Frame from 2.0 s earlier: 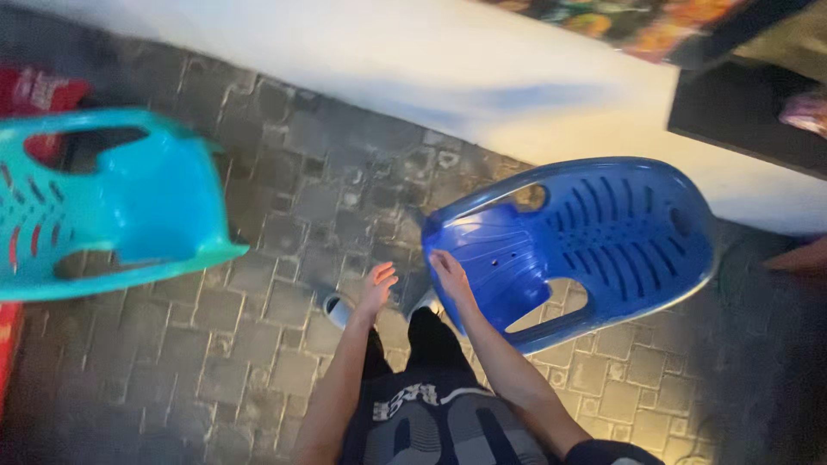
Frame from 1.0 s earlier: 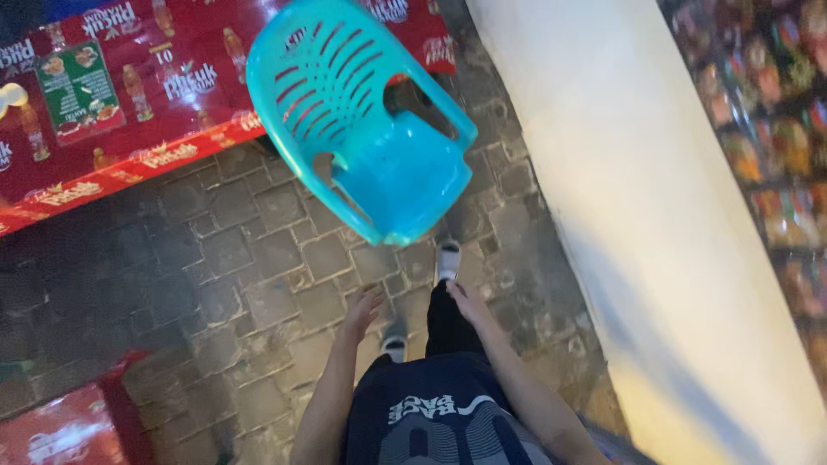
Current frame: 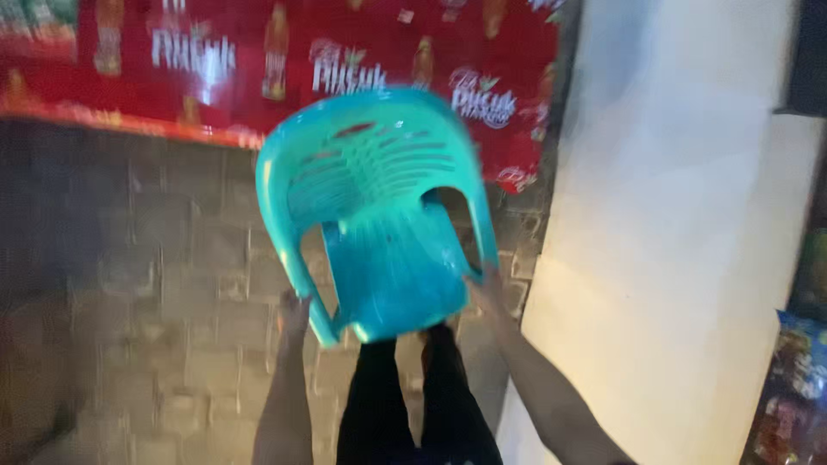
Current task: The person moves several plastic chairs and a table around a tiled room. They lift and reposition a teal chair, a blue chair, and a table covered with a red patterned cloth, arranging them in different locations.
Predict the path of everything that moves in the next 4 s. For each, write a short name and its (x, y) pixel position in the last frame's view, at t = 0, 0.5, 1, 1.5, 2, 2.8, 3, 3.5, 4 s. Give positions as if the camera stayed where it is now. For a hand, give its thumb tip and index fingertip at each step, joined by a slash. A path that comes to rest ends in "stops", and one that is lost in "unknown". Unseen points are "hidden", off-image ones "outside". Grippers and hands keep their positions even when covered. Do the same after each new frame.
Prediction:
teal plastic armchair: (382, 217) (382, 226) (325, 294) (264, 396) (198, 430) outside stops
left hand: (313, 287)/(295, 277) (332, 322)/(313, 324) (329, 409)/(318, 414) outside outside outside outside outside outside
right hand: (457, 275)/(484, 255) (475, 248)/(496, 235) (411, 252)/(420, 231) (308, 310)/(302, 287) (231, 337)/(215, 313) outside/(273, 461) outside outside outside

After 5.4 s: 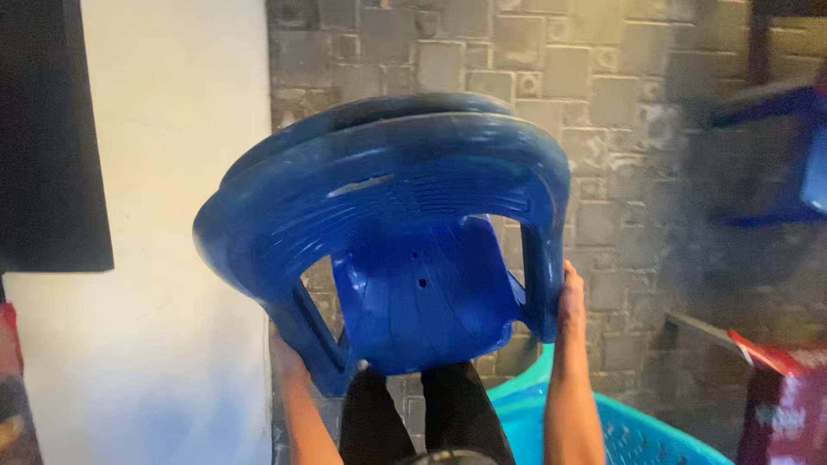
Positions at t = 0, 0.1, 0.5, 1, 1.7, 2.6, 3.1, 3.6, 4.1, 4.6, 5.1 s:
stacked blue plastic armchairs: (401, 232) (411, 240) (427, 255) (424, 300) (392, 370) outside outside outside outside (579, 462) (567, 446)
left hand: (269, 319)/(287, 306) (264, 321)/(286, 309) (241, 317)/(277, 303) (233, 376)/(262, 356) outside outside outside outside outside outside/(561, 442) outside/(572, 421)
right hand: (568, 254)/(544, 259) (582, 288)/(556, 283) (598, 391)/(568, 363) outside outside outside outside outside outside outside outside

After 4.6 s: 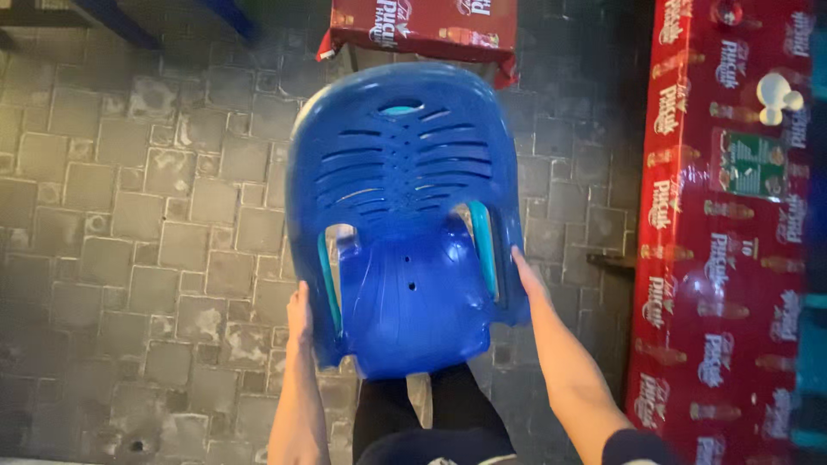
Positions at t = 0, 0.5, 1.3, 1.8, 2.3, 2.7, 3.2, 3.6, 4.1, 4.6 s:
teal plastic armchair: (482, 243) (482, 243) (479, 264) (478, 278) (351, 178) (276, 175) (179, 232) (126, 234) (238, 293) outside
stacked blue plastic armchairs: (406, 226) (399, 224) (402, 237) (399, 259) (386, 278) (360, 283) (303, 317) (250, 337) (137, 352) (72, 358)
left hand: (305, 266)/(312, 278) (323, 270)/(296, 264) (311, 273)/(326, 277) (316, 306)/(332, 308) (296, 336)/(315, 335) (268, 374)/(290, 365) (233, 431)/(258, 413) (206, 445)/(235, 428) outside outside
right hand: (508, 236)/(506, 256) (478, 234)/(490, 233) (498, 234)/(478, 243) (494, 248)/(475, 259) (474, 254)/(456, 268) (440, 243)/(426, 260) (405, 244)/(397, 261) (351, 252)/(350, 268) (264, 229)/(266, 246) (153, 226)/(164, 244)

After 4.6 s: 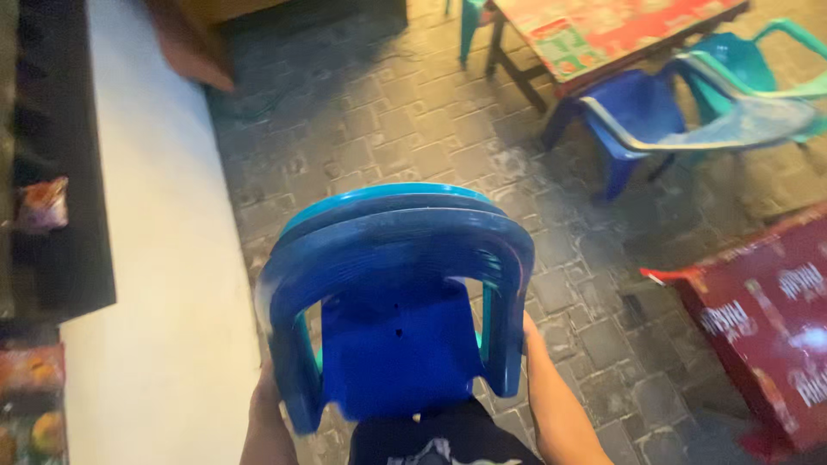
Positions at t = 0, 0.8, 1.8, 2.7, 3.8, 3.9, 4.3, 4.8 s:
teal plastic armchair: (388, 191) (288, 84) (197, 79) (176, 44) (192, 42) stops
stacked blue plastic armchairs: (395, 297) (321, 180) (260, 43) (233, 28) stops
left hand: (289, 323)/(307, 322) (229, 213)/(249, 215) (183, 77)/(204, 87) (174, 58)/(191, 69) (296, 26)/(290, 16) (319, 32)/(316, 21) (381, 62)/(392, 50) (400, 97)/(421, 94)
right hand: (494, 286)/(478, 293) (403, 160)/(396, 172) (333, 33)/(334, 49) (293, 24)/(298, 37) (307, 22)/(314, 14) (329, 26)/(338, 20) (394, 60)/(409, 57) (413, 101)/(428, 105)

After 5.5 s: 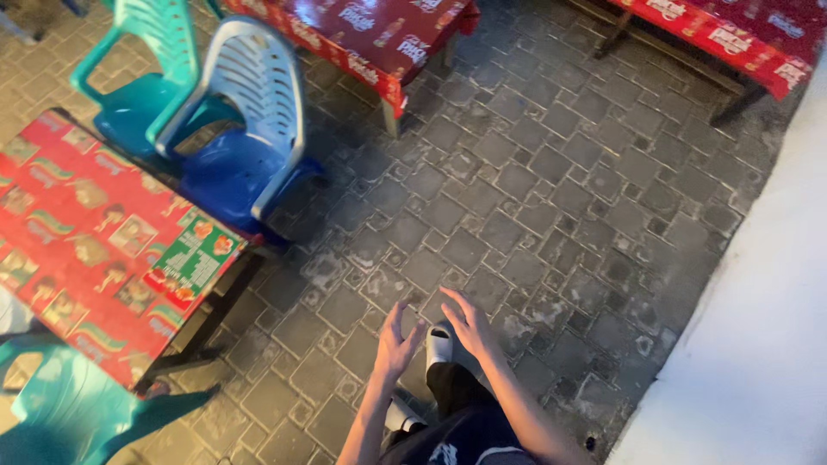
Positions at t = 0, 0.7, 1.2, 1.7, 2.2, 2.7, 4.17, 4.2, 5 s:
table with red noodle-print cloth and green menu: (97, 245) (97, 245) (97, 245) (97, 245) (97, 245) (97, 245) (170, 287) stops
left hand: (422, 322)/(407, 299) (409, 241)/(399, 227) (359, 190)/(351, 181) (315, 183)/(304, 176) (258, 230)/(244, 231) (193, 284)/(188, 281) (203, 340)/(218, 335) stops
right hand: (443, 307)/(442, 288) (443, 226)/(439, 213) (384, 177)/(380, 170) (334, 165)/(328, 161) (268, 193)/(260, 193) (208, 249)/(205, 249) (235, 266)/(242, 275) (235, 266)/(241, 274) (241, 265)/(244, 266)

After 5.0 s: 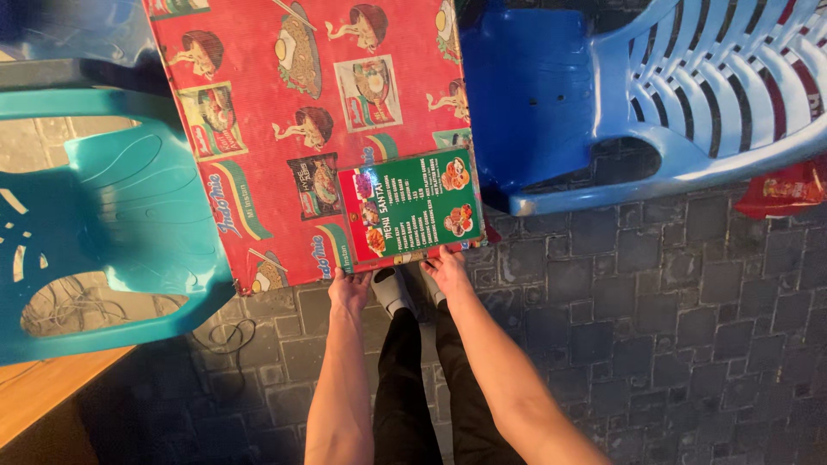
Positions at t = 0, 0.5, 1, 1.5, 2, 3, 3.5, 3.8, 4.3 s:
table with red noodle-print cloth and green menu: (320, 127) (317, 119) (320, 111) (329, 136) (327, 145) (338, 153) (359, 189) (364, 201) (370, 213)
left hand: (334, 263)/(348, 253) (331, 262)/(346, 254) (337, 271)/(347, 262) (359, 312)/(373, 303) (342, 311)/(361, 308) (331, 345)/(349, 333) (360, 390)/(377, 376) (370, 400)/(385, 387) (370, 401)/(385, 384)
right hand: (440, 236)/(437, 232) (440, 238)/(437, 235) (445, 246)/(445, 243) (461, 293)/(457, 290) (462, 292)/(451, 297) (469, 315)/(461, 318) (494, 355)/(485, 359) (502, 364)/(490, 370) (502, 368)/(491, 370)

